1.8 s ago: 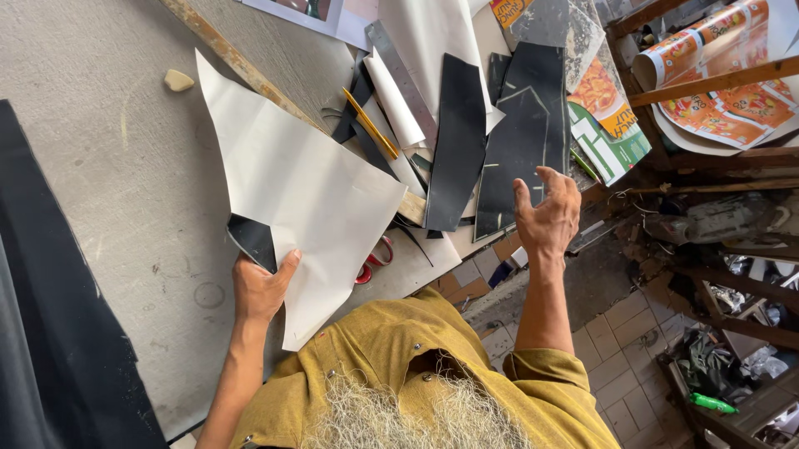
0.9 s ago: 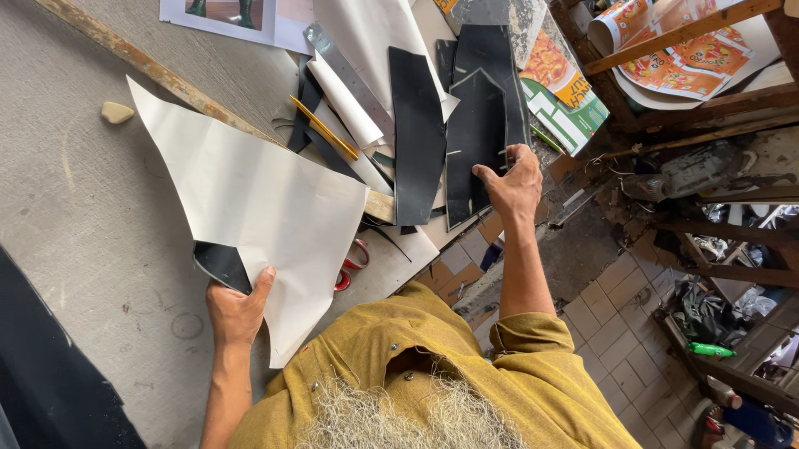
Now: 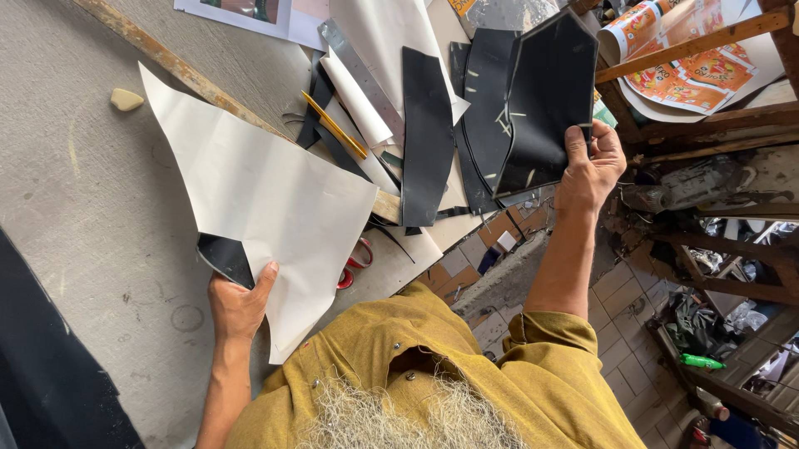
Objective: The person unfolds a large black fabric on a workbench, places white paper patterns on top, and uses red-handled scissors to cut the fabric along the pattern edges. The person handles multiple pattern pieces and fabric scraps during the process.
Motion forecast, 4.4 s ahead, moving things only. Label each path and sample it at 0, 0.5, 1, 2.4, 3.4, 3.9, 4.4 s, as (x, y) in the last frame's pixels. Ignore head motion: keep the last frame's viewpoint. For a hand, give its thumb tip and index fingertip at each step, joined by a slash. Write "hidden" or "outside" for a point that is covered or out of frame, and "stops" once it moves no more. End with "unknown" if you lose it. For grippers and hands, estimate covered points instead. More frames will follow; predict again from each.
white pointed pattern sheet: (268, 202) (265, 205) (264, 205) (260, 204) (268, 203) (267, 203) (243, 178)
small black leather piece: (225, 258) (221, 261) (220, 262) (220, 260) (209, 255) (208, 253) (227, 234)
pointed black piece with chalk outline: (549, 106) (537, 105) (412, 128) (412, 128) (470, 103) (478, 94) (478, 94)
curved black piece with chalk marks: (487, 106) (487, 106) (494, 116) (498, 109) (477, 74) (481, 34) (481, 34)
long black leather strip: (426, 135) (426, 135) (426, 135) (426, 135) (413, 137) (399, 131) (399, 131)
left hand: (277, 264)/(260, 260) (273, 270)/(257, 265) (271, 270)/(256, 267) (272, 270)/(256, 276) (271, 270)/(227, 240) (269, 267)/(226, 234) (273, 247)/(246, 223)
right hand: (572, 126)/(582, 121) (562, 126)/(571, 116) (503, 150)/(547, 129) (562, 113)/(563, 103) (506, 101)/(512, 87) (440, 171)/(441, 153) (339, 198)/(350, 159)

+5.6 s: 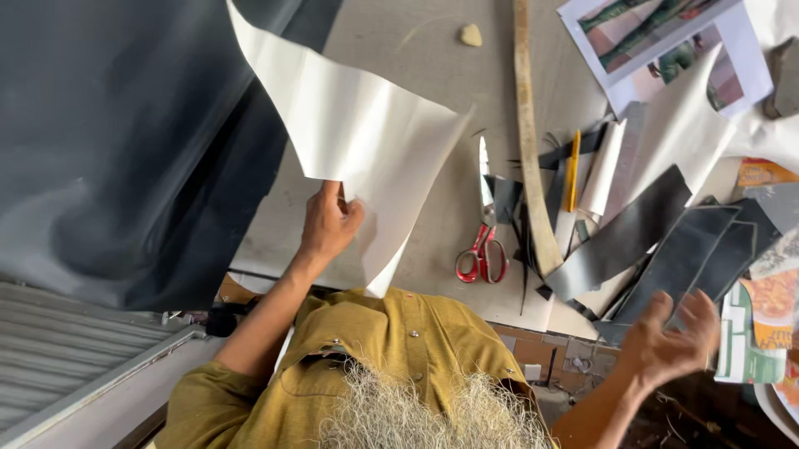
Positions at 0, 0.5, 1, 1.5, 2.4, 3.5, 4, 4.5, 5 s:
white pointed pattern sheet: (368, 137) (392, 153) (392, 194) (388, 216) (622, 222) (643, 206) (687, 246) stops
large black leather sheet: (125, 150) (125, 150) (125, 150) (125, 150) (125, 150) (125, 150) (125, 150) outside (18, 49)
gray stone weight: (783, 77) (783, 77) (783, 77) (783, 77) (783, 77) (711, 181) (657, 199) stops
left hand: (355, 201)/(344, 164) (387, 213)/(370, 174) (335, 179)/(382, 185) (371, 201)/(378, 180) (615, 182)/(627, 108) (632, 181)/(679, 98) (275, 134)/(246, 101) (78, 119)/(1, 101) (207, 202)/(197, 198)
right hand: (661, 292)/(691, 289) (435, 212)/(436, 201) (465, 255)/(443, 240) (434, 294)/(419, 269) (637, 315)/(646, 303) (692, 186)/(722, 175) (540, 195)/(542, 182) (320, 185)/(322, 185) (266, 116)/(282, 128)

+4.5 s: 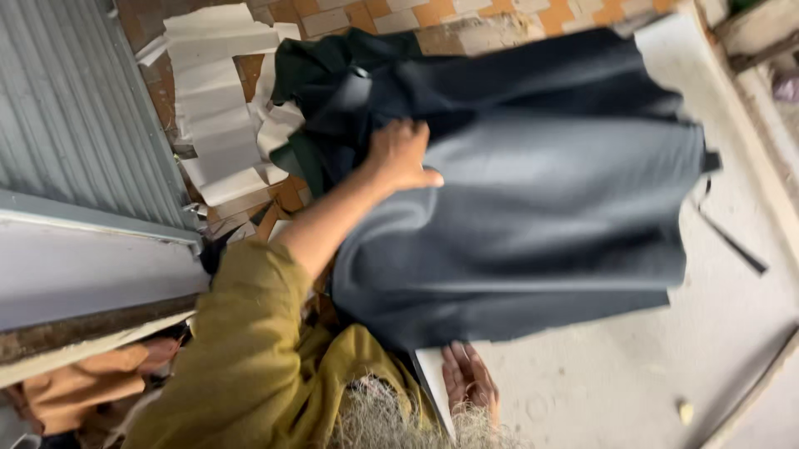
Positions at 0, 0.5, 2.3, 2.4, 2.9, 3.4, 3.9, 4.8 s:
large black leather sheet: (524, 212) (519, 178) (568, 418) (585, 324) (538, 368) (567, 410) (539, 367) (541, 395)
left hand: (444, 179)/(426, 125) (496, 353)/(486, 336) outside outside outside (398, 379)/(415, 354) (439, 403)/(485, 392) (431, 400)/(480, 411)
right hand: (497, 361)/(481, 347) (538, 311)/(512, 301) outside outside outside outside outside outside

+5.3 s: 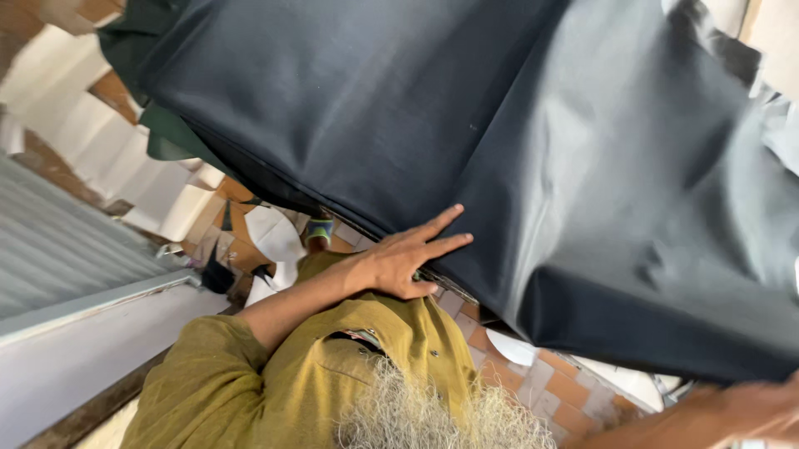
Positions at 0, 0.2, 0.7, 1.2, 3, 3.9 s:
large black leather sheet: (487, 162) (431, 131) (275, 42) (322, 46) (423, 55) (467, 142)
left hand: (432, 286)/(467, 230) (361, 193)/(386, 149) (113, 20)/outside (87, 32)/(80, 41) (144, 110)/(204, 87) (447, 205)/(502, 162)

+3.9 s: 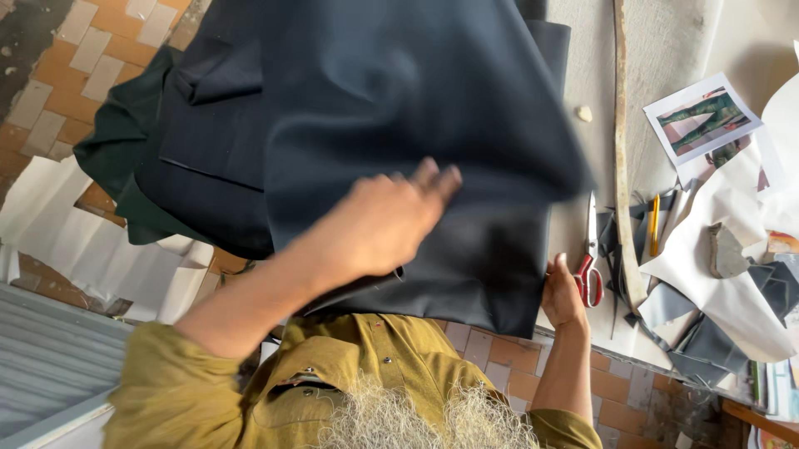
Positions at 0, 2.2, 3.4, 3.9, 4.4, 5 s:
large black leather sheet: (412, 162) (488, 419) outside outside hidden hidden
black fabric with green backing: (212, 137) (212, 137) (212, 137) (212, 137) (212, 137) (270, 136)
right hand: (562, 245)/(525, 246) (485, 389)/(524, 404) outside outside (479, 320)/(485, 314) (421, 271)/(422, 268)

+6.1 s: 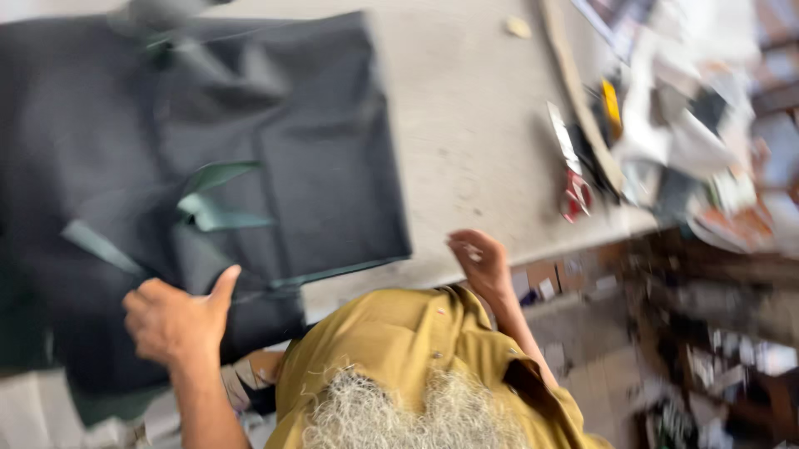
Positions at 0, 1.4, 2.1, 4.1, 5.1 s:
black fabric with green backing: (200, 175) (437, 154) (450, 143) (513, 127) (513, 127)
gray stone weight: (670, 104) (670, 104) (658, 98) (649, 125) (649, 125)
large white paper sheet: hidden outside outside outside (798, 78)
left hand: (233, 277)/(163, 299) (472, 171)/(453, 136) (517, 202)/(511, 163) (516, 207)/(503, 174) (517, 207)/(506, 173)
right hand: (453, 244)/(451, 238) (588, 181)/(552, 176) (637, 114)/(638, 110) outside (669, 121)/(682, 109)

